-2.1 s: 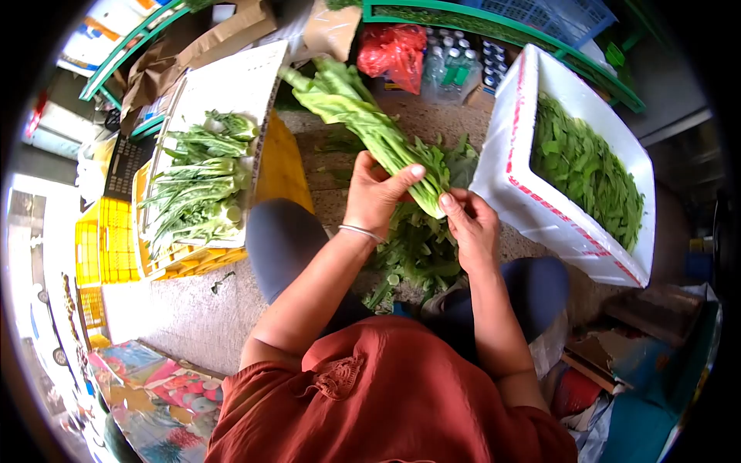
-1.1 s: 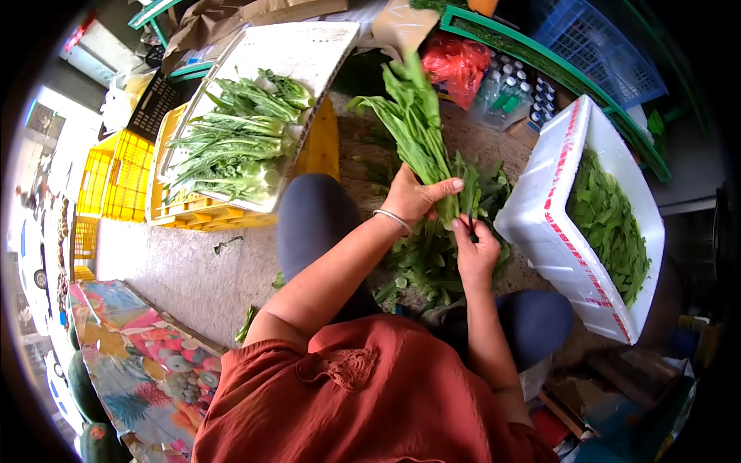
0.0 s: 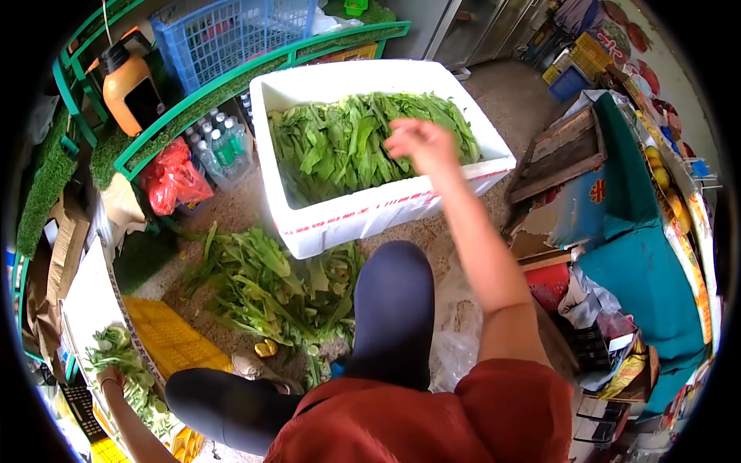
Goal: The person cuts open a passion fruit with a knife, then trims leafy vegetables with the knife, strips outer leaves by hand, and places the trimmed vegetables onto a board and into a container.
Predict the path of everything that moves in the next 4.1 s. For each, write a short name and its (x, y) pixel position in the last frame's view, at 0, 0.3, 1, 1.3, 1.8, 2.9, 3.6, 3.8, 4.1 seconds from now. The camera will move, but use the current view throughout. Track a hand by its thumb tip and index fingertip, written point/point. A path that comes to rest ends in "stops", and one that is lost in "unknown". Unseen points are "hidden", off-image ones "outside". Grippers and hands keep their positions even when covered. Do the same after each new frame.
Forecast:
small green-handled knife: (455, 138) (479, 118) (479, 135) (453, 142) (291, 322) (270, 313) (290, 307) (396, 178) (459, 108)
small leafy lettuce: hidden hidden (478, 85) (431, 77) (197, 281) (195, 300) (110, 361) (110, 352) (114, 337)
left hand: (106, 360)/(107, 367) (98, 329)/(77, 333) unknown
right hand: (400, 135)/(394, 131) (476, 128)/(483, 129) (472, 110)/(473, 117) (450, 101)/(419, 109) (238, 275)/(246, 303) (247, 288)/(244, 296) (263, 295)/(256, 294) (392, 139)/(388, 132) (447, 115)/(461, 119)

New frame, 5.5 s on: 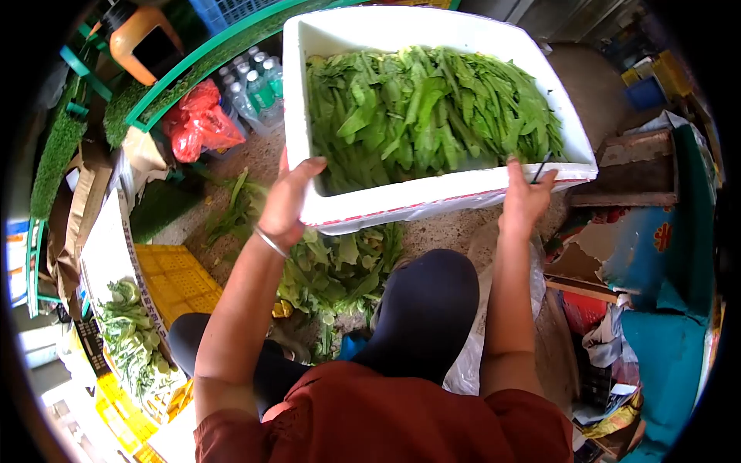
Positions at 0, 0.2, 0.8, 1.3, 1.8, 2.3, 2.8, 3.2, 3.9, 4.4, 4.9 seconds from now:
small green-handled knife: (541, 169) (539, 164) (535, 151) (531, 141) (555, 133) (551, 188) (539, 251) hidden hidden hidden hidden
white foam box of greens: (431, 118) (423, 115) (446, 113) (417, 101) (435, 100) (458, 122) (458, 114) (440, 134) (447, 117) (434, 100) (435, 95)
left hand: (319, 166)/(309, 145) (353, 161)/(328, 145) (306, 106)/(308, 101) (296, 45)/(301, 47) (308, 69)/(304, 72) (332, 90)/(320, 97) (371, 100)/(373, 87) (460, 214)/(454, 222) (348, 111)/(354, 56) (406, 182)/(392, 154) (353, 207)/(355, 161)
right hand: (512, 160)/(554, 174) (528, 143)/(561, 156) (532, 137)/(544, 142) (508, 145)/(537, 157) (536, 148)/(542, 145) (572, 158)/(580, 154) (535, 228)/(535, 227) (588, 178)/(574, 174) (567, 207)/(569, 199) (577, 134)/(577, 123) (477, 137)/(496, 130)

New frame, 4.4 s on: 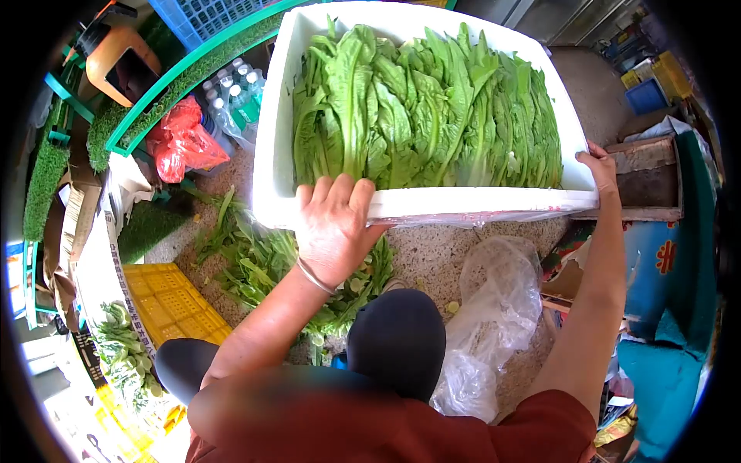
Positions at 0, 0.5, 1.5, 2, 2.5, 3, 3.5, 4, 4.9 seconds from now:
small green-handled knife: hidden hidden (604, 127) (148, 289) (161, 320) (199, 297) (226, 289) (208, 296) (194, 317)
large long-leaf lettuce head: (492, 122) (495, 114) (479, 78) (96, 378) (124, 314) (136, 313) (127, 306) (134, 302) (105, 327)
left hand: (382, 223)/(364, 195) (319, 260)/(313, 217) (221, 293)/(211, 273) (134, 339)/(151, 297) (124, 298)/(138, 277) (134, 294)/(149, 279) (131, 289)/(153, 271) (135, 283)/(158, 271) (108, 315)/(141, 265)
right hand: (579, 152)/(580, 139) (468, 161)/(489, 151) (578, 83)/(575, 88) (136, 314)/(165, 286) (151, 328)/(151, 285) (188, 289)/(183, 273) (205, 289)/(215, 285) (204, 300)/(200, 281) (177, 326)/(166, 282)

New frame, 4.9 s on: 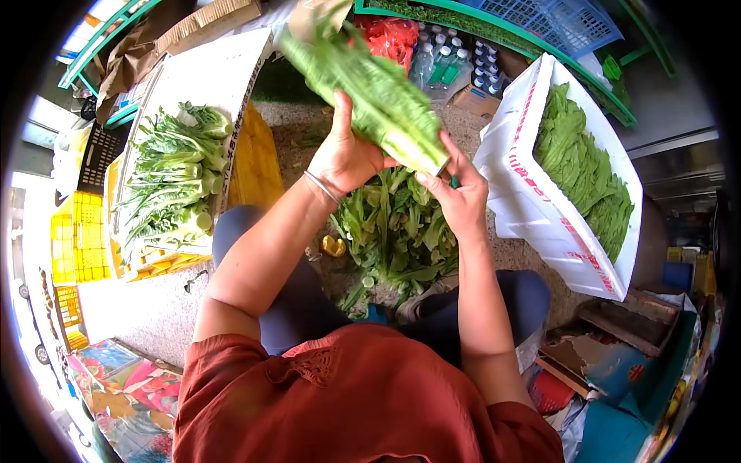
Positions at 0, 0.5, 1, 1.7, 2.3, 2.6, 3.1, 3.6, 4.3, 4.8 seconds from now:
small green-handled knife: (452, 179) (434, 173) (463, 178) (405, 146) (428, 166) (445, 167) (450, 169) (451, 149) (458, 201) (460, 226)
large long-leaf lettuce head: (368, 95) (347, 97) (333, 101) (315, 106) (323, 96) (356, 93) (359, 82) (365, 79) (341, 69) (182, 77)
right hand: (422, 172)/(437, 134) (423, 173)/(436, 154) (460, 157)/(452, 155) (401, 148)/(414, 136) (432, 137)/(399, 145) (418, 155)/(434, 132) (428, 157)/(424, 146) (433, 142)/(448, 126) (373, 77)/(379, 56) (455, 195)/(454, 204)

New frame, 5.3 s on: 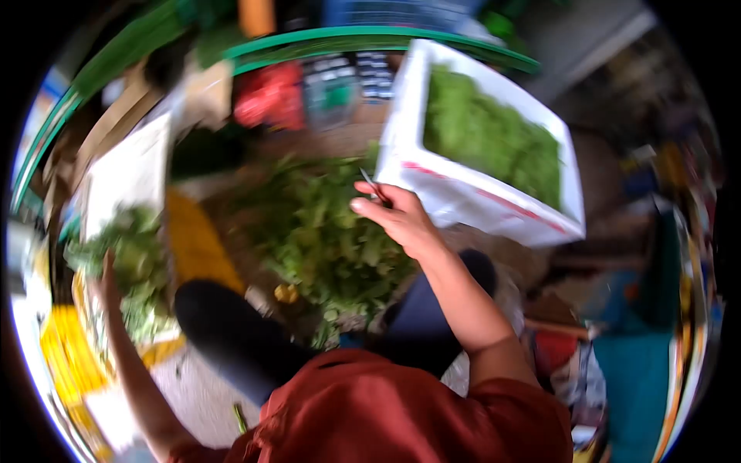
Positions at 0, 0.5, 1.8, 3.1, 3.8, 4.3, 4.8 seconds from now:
small green-handled knife: (374, 189) hidden hidden (342, 225) (346, 221) (362, 247) (357, 249)
broad crinkly lettuce head: hidden (518, 145) (554, 127) (268, 184) (252, 213) (264, 209) (262, 210)
left hand: (107, 262)/(87, 267) (103, 232)/(101, 235) (517, 142)/(514, 136) (254, 172)/(277, 152) (258, 199)/(281, 190) (269, 199)/(293, 191) (228, 213)/(277, 189)
right hand: (359, 203)/(357, 191) (494, 159)/(505, 167) (559, 120)/(555, 112) (348, 207)/(333, 176) (337, 223)/(339, 210) (358, 221)/(343, 231) (332, 247)/(334, 223)

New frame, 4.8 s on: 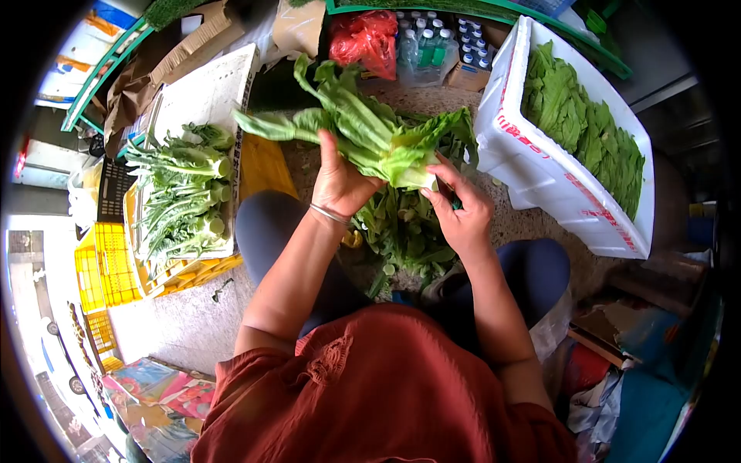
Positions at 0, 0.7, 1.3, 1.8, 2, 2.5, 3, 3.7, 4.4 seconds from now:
small green-handled knife: (452, 197) (431, 160) (409, 167) (459, 170) (425, 154) (283, 88) hidden hidden hidden
broad crinkly lettuce head: (365, 130) (340, 126) (331, 124) (328, 126) (323, 110) (212, 54) (182, 143) (205, 130) (205, 130)
pale green lettuce head: hidden hidden hidden hidden hidden hidden hidden (560, 98) (613, 79)
left hand: (321, 130)/(375, 120) (365, 130)/(356, 120) (351, 122)/(350, 117) (344, 120)/(346, 118) (333, 110)/(329, 106) (216, 139)/(197, 117) (196, 171)/(179, 161) (335, 137)/(334, 89) (507, 119)/(504, 103)
right hand: (426, 188)/(434, 163) (424, 163)/(438, 155) (407, 171)/(410, 149) (440, 178)/(442, 168) (425, 130)/(394, 138) (258, 70)/(259, 64) (223, 134)/(214, 127) (541, 102)/(562, 111) (627, 74)/(636, 71)

